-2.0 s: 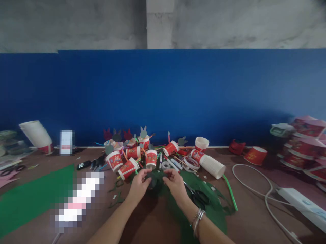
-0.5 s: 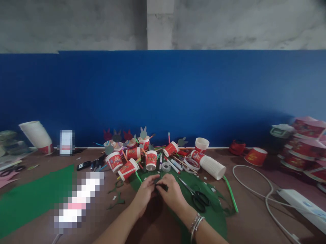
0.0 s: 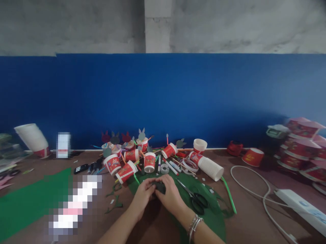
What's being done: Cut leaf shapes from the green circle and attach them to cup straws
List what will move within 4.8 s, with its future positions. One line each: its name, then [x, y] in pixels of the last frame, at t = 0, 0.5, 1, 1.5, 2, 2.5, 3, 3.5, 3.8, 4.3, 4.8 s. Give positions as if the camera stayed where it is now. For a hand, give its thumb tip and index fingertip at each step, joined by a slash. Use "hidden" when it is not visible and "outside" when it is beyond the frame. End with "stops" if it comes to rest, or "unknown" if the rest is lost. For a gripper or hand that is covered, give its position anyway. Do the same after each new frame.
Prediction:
red paper cup with orange and green straws: [127, 171] [127, 171] [127, 171] [127, 171] [131, 171] [144, 174] [160, 178] [156, 172] [163, 172] [163, 172] [162, 179]
left hand: [157, 186]/[157, 181] [154, 186]/[155, 180] [154, 186]/[155, 181] [141, 177]/[144, 170] [130, 178]/[126, 163] [146, 177]/[135, 162] [161, 184]/[150, 164] [160, 174]/[139, 161] [163, 181]/[160, 166] [151, 169]/[153, 164] [150, 169]/[157, 166]
right hand: [159, 191]/[156, 183] [161, 189]/[156, 183] [163, 184]/[159, 181] [164, 185]/[159, 182] [166, 183]/[161, 182] [166, 177]/[165, 172] [169, 179]/[164, 167] [167, 169]/[164, 171] [175, 166]/[173, 170] [175, 166]/[173, 170] [172, 167]/[169, 168]

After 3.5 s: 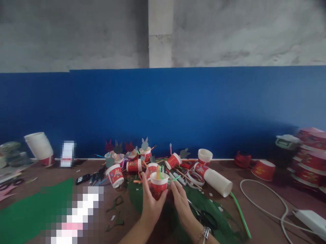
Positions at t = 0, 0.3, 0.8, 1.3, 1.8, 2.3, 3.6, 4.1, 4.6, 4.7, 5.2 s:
red paper cup with orange and green straws: [159, 185] [167, 184] [167, 186] [166, 193] [163, 202] [164, 206] [162, 199] [164, 198] stops
thin white tape roll: [195, 178] [195, 178] [195, 178] [195, 178] [195, 178] [195, 178] [190, 171] [181, 166] [167, 170] [167, 171] [166, 176]
left hand: [163, 187]/[142, 172] [167, 195]/[164, 178] [154, 182]/[157, 176] [153, 182]/[160, 178] [159, 180]/[165, 181] [164, 182]/[168, 179] [152, 176]/[143, 165] [155, 183]/[156, 171] [162, 190]/[166, 175] [163, 191]/[167, 177] [160, 185]/[160, 173]
right hand: [171, 182]/[167, 184] [179, 179]/[177, 183] [179, 179]/[177, 183] [176, 180]/[173, 180] unknown

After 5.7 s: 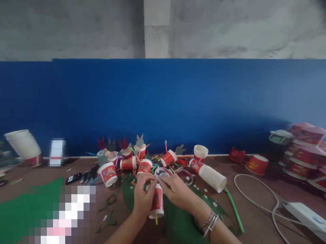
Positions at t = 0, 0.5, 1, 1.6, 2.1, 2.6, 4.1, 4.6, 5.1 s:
red paper cup with orange and green straws: [157, 202] [157, 202] [157, 202] [157, 202] [153, 207] [153, 208] [156, 196] [156, 199] [158, 200]
thin white tape roll: [162, 176] [163, 176] [164, 176] [167, 177] [187, 175] stops
left hand: [155, 180]/[155, 182] [155, 181]/[156, 183] [156, 181]/[157, 184] [155, 180]/[156, 181] [145, 171]/[150, 171] [151, 174]/[157, 176] [156, 180]/[160, 176] [159, 181]/[160, 180] [160, 180]/[160, 180]
right hand: [163, 182]/[162, 189] [162, 181]/[163, 189] [164, 183]/[169, 191] [162, 179]/[169, 189] [184, 176]/[181, 176] [163, 176]/[161, 179] [163, 175]/[165, 177] [167, 171]/[167, 176] [162, 177]/[161, 180]

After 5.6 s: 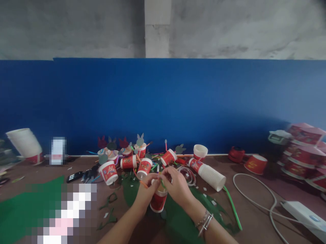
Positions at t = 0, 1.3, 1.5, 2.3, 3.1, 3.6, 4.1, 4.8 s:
red paper cup with orange and green straws: [159, 199] [160, 197] [161, 198] [161, 200] [161, 198] [156, 184] stops
left hand: [161, 180]/[161, 180] [163, 183]/[162, 182] [163, 184]/[162, 183] [166, 185]/[164, 184] [161, 183]/[160, 184] [155, 176]/[155, 173] [154, 180]/[158, 175] [156, 181]/[159, 175]
right hand: [163, 176]/[163, 178] [160, 178]/[164, 183] [160, 179]/[164, 184] [162, 178]/[165, 182] [162, 179]/[161, 183] [160, 175]/[158, 178] [159, 177]/[157, 181] [161, 179]/[160, 184]

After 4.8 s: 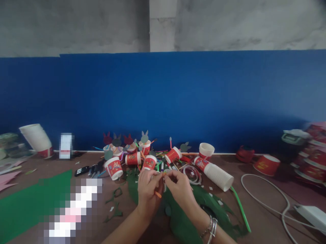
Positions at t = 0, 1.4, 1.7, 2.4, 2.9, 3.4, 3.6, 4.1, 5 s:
dark green leaf cutout: [168, 211] [168, 211] [168, 211] [168, 211] [168, 211] [168, 211] [168, 211] [168, 211] [166, 190]
red paper cup with orange and green straws: [162, 184] [162, 184] [159, 178] [153, 178] stops
left hand: [161, 179]/[164, 173] [161, 179]/[165, 173] [155, 169]/[155, 169] [149, 168]/[149, 166] stops
right hand: [166, 176]/[165, 182] [166, 176]/[164, 181] [174, 173]/[173, 177] [169, 198]/[166, 197] [172, 209]/[167, 208] [169, 202]/[162, 198] [168, 202]/[161, 198] [168, 200]/[162, 195] [170, 193]/[162, 190]

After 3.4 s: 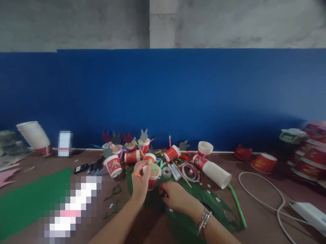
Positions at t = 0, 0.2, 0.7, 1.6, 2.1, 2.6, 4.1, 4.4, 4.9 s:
dark green leaf cutout: [167, 208] [167, 208] [167, 208] [165, 187] [167, 176] [172, 166] [164, 166] stops
red paper cup with orange and green straws: [153, 176] [153, 177] [152, 177] [152, 177] [153, 178] [158, 184] [161, 193] stops
left hand: [149, 166]/[149, 164] [149, 165]/[150, 164] [149, 166]/[149, 164] [149, 165]/[149, 163] [150, 166]/[150, 164] [157, 169]/[157, 167] [164, 174]/[163, 169] [164, 173]/[163, 170] [165, 173]/[165, 174]
right hand: [168, 199]/[161, 196] [166, 199]/[160, 195] [167, 197]/[161, 192] [169, 190]/[161, 188] [169, 173]/[171, 174] [170, 170]/[169, 168] [168, 169]/[167, 168] [167, 170]/[166, 169] [164, 172]/[164, 173]

